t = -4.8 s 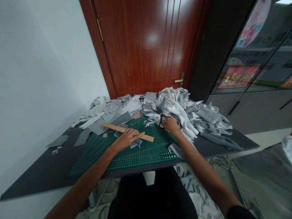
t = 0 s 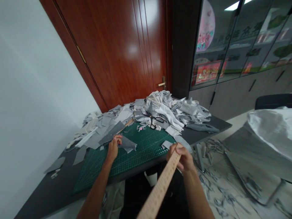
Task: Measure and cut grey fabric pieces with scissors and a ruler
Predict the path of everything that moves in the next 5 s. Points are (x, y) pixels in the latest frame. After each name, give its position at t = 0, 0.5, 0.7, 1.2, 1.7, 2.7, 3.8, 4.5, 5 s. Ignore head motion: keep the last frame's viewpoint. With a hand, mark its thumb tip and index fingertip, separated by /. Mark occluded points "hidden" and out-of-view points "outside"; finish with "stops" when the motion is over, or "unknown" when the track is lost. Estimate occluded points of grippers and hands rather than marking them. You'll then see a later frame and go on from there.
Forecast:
wooden ruler: (161, 187) (143, 131) (132, 140) (128, 146) (128, 149) (121, 143) (107, 152) stops
grey fabric piece: (127, 144) (127, 145) (127, 145) (128, 148) (128, 148) (128, 148) (130, 147) (128, 143) (139, 125)
left hand: (116, 137)/(121, 140) (115, 137)/(122, 138) (117, 136)/(122, 135) (123, 138)/(125, 138) (122, 140)/(125, 139) (125, 139)/(126, 138) (128, 149)/(135, 143) (125, 139)/(127, 137) (137, 120)/(136, 126)
right hand: (174, 148)/(171, 158) (164, 138)/(165, 149) (155, 143)/(156, 151) (148, 144)/(149, 151) (149, 144)/(152, 152) (155, 132)/(155, 125) (154, 130)/(153, 126) (144, 138)/(143, 138) (136, 125)/(133, 130)

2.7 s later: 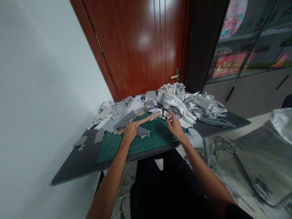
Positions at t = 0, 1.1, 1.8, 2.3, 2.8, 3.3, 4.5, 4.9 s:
wooden ruler: (139, 123) (128, 129) stops
grey fabric piece: (142, 131) (142, 131) (141, 127) (153, 111) (153, 124) (147, 113) (145, 129) (141, 134)
left hand: (137, 125)/(138, 124) (140, 134)/(146, 129) (137, 124)/(139, 123) (150, 107)/(149, 113) (146, 117)/(152, 119) (142, 110)/(142, 112) (146, 140)/(148, 137) (128, 144)/(132, 144)
right hand: (166, 120)/(166, 114) (164, 120)/(164, 116) (155, 126)/(153, 126) (149, 112)/(145, 117) (160, 112)/(156, 114) (145, 126)/(146, 118) (153, 133)/(150, 132) (154, 129)/(152, 124)

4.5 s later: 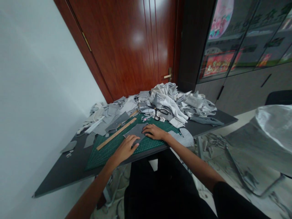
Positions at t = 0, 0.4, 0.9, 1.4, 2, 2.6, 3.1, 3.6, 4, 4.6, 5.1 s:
wooden ruler: (117, 133) (117, 133) (117, 133) (117, 133) (117, 133) (117, 133) (117, 133) (117, 133) (117, 133) (117, 134) (134, 132)
grey fabric piece: (136, 133) (132, 138) (134, 138) (138, 134) (139, 134) (139, 134) (135, 134) (138, 134) (137, 136) (133, 137) (133, 137)
left hand: (138, 143)/(140, 139) (120, 148)/(124, 148) (132, 138)/(135, 135) (137, 131)/(140, 128) (136, 131)/(140, 128) (136, 131)/(140, 128) (127, 129)/(130, 126) (135, 131)/(136, 127) (134, 135)/(141, 131) (120, 131)/(120, 133) (131, 126)/(131, 132)
right hand: (145, 135)/(142, 134) (147, 131)/(145, 126) (145, 129)/(147, 129) (152, 122)/(151, 124) (153, 124)/(150, 121) (154, 125)/(151, 123) (153, 126)/(150, 124) (150, 122)/(147, 122) (145, 119)/(145, 119) (144, 118)/(143, 119) (143, 122)/(144, 123)

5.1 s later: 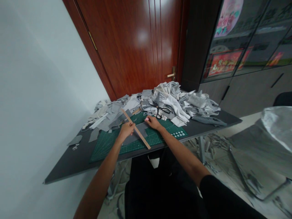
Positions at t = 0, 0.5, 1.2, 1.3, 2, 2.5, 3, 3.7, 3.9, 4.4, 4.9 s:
wooden ruler: (136, 128) (143, 132) stops
grey fabric piece: (135, 134) (137, 133) (132, 133) (133, 132) (130, 134) stops
pink tailor's chalk: (147, 119) (146, 121) (146, 122) (147, 121) (147, 119) (144, 121) (144, 123) (144, 123) (143, 123) (144, 123) (144, 125)
left hand: (133, 124)/(133, 130) (141, 121)/(139, 126) (141, 127)/(142, 123) stops

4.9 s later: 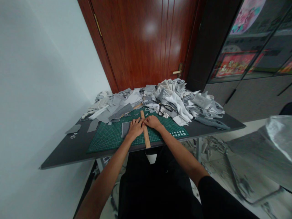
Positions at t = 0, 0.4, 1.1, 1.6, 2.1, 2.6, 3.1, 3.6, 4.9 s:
black scissors: (162, 107) (162, 107) (162, 107) (162, 107) (162, 107) (162, 107) (162, 107) (161, 107) (165, 130)
pink tailor's chalk: (145, 120) (146, 122) (145, 118) (144, 117) (145, 121) (145, 118) (146, 122) (157, 108) hidden
right hand: (145, 121)/(146, 122) (146, 121)/(148, 125) (145, 117)/(146, 119) (145, 116)/(146, 118) (145, 121)/(147, 124) (145, 116)/(146, 119) (145, 122)/(147, 124) (157, 109)/(158, 105) (169, 132)/(168, 138)

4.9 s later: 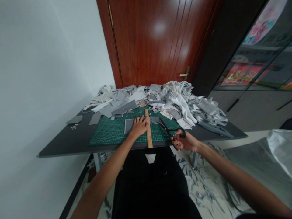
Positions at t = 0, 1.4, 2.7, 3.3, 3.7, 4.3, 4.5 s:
black scissors: (170, 131) (154, 134) (154, 132) (153, 136) (156, 135) (157, 133) (156, 132)
left hand: (147, 123)/(148, 117) (147, 123)/(147, 118) (147, 123)/(147, 117) (146, 123)/(147, 118) (145, 122)/(145, 119) (145, 122)/(142, 118) (144, 122)/(140, 117)
right hand: (175, 134)/(172, 139) (151, 136)/(155, 143) (151, 134)/(154, 140) (145, 141)/(153, 145) (150, 138)/(160, 143) (151, 140)/(162, 142) (151, 139)/(162, 141)

